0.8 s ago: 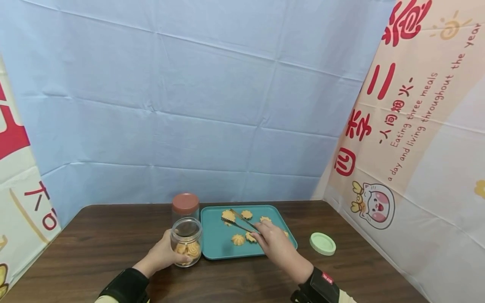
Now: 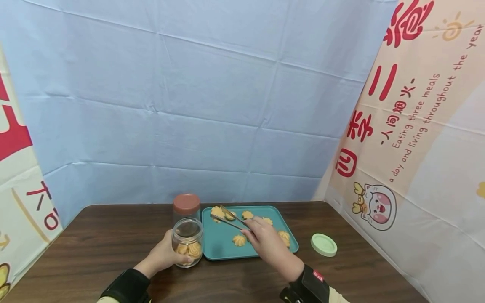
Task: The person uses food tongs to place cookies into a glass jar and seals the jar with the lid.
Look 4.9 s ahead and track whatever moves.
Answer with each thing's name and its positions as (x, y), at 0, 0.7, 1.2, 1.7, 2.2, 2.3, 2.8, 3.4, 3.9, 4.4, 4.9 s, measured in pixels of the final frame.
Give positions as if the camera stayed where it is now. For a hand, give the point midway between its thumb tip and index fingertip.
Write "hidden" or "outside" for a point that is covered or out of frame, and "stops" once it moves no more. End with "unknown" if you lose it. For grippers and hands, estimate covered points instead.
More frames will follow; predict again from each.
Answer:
metal food tongs: (234, 221) (217, 224) (209, 226) (211, 226) (217, 224) (221, 224) (230, 222) (238, 222) (247, 222) stops
flower-shaped butter cookie: (217, 213) (201, 217) (193, 219) hidden hidden hidden hidden hidden hidden hidden hidden
right hand: (246, 229) (231, 232) (222, 234) (223, 233) (230, 233) (232, 232) (241, 231) (250, 230) (258, 230) (261, 232) (262, 234)

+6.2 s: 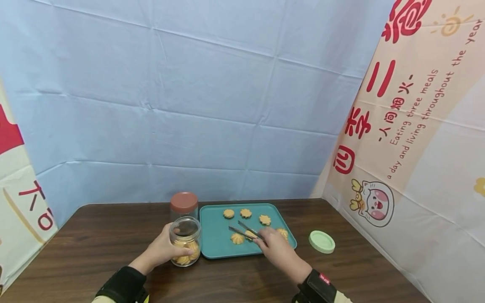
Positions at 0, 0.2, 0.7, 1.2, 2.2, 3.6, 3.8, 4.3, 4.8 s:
metal food tongs: (249, 232) (249, 235) (249, 238) (248, 240) (248, 240) (243, 227) (238, 222) (230, 220) (216, 223)
flower-shaped butter cookie: (237, 238) (237, 238) (237, 238) (237, 238) (236, 237) (228, 221) (223, 216) (214, 212) (199, 216)
right hand: (259, 240) (260, 241) (261, 247) (260, 249) (260, 249) (254, 237) (251, 233) (244, 229) (232, 232)

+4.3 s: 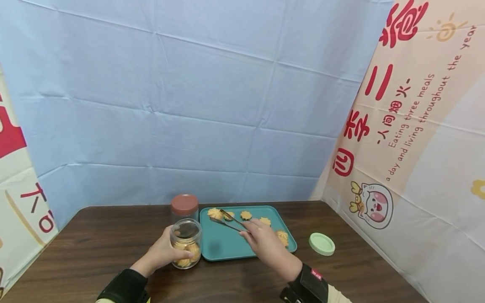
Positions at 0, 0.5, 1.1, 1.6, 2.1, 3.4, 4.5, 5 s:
metal food tongs: (231, 221) (217, 224) (208, 231) (213, 228) (227, 226) (252, 225) (272, 228) (278, 228)
flower-shaped butter cookie: (214, 214) (200, 218) (191, 224) hidden hidden hidden hidden hidden
right hand: (245, 231) (232, 233) (222, 238) (226, 236) (239, 234) (265, 233) (282, 236) (289, 237)

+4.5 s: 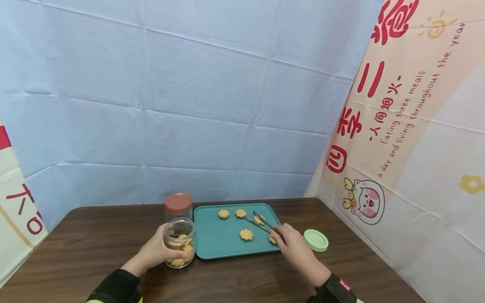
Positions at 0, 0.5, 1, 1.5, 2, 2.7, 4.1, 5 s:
metal food tongs: (266, 226) (271, 226) (281, 229) (287, 231) (291, 235) (296, 243) (297, 247) (302, 248)
right hand: (276, 234) (282, 234) (293, 236) (298, 239) (303, 242) (311, 249) (312, 257) (313, 255)

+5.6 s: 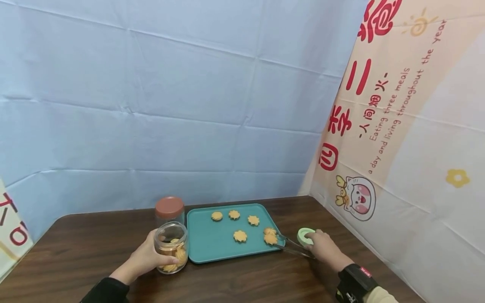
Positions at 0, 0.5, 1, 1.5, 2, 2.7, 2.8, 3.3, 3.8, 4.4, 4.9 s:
light green jar lid: (308, 237) (308, 237) (307, 235) (307, 235) (307, 234) (301, 223) (298, 221) (281, 217) (255, 221) (223, 226) (213, 228)
right hand: (310, 242) (309, 234) (309, 236) (308, 235) (308, 233) (301, 222) (299, 221) (280, 218) (256, 220) (225, 228) (215, 230)

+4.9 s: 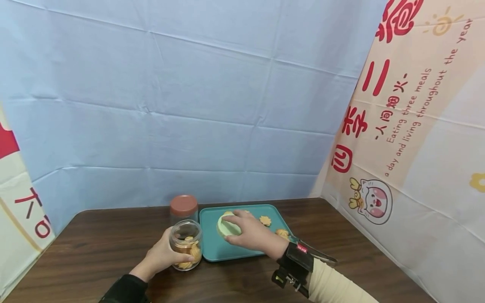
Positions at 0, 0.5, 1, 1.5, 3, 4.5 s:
light green jar lid: (230, 226) (221, 227) (205, 232) (191, 230) (183, 233) (181, 233)
right hand: (229, 229) (220, 230) (205, 235) (191, 234) (181, 234) (177, 237)

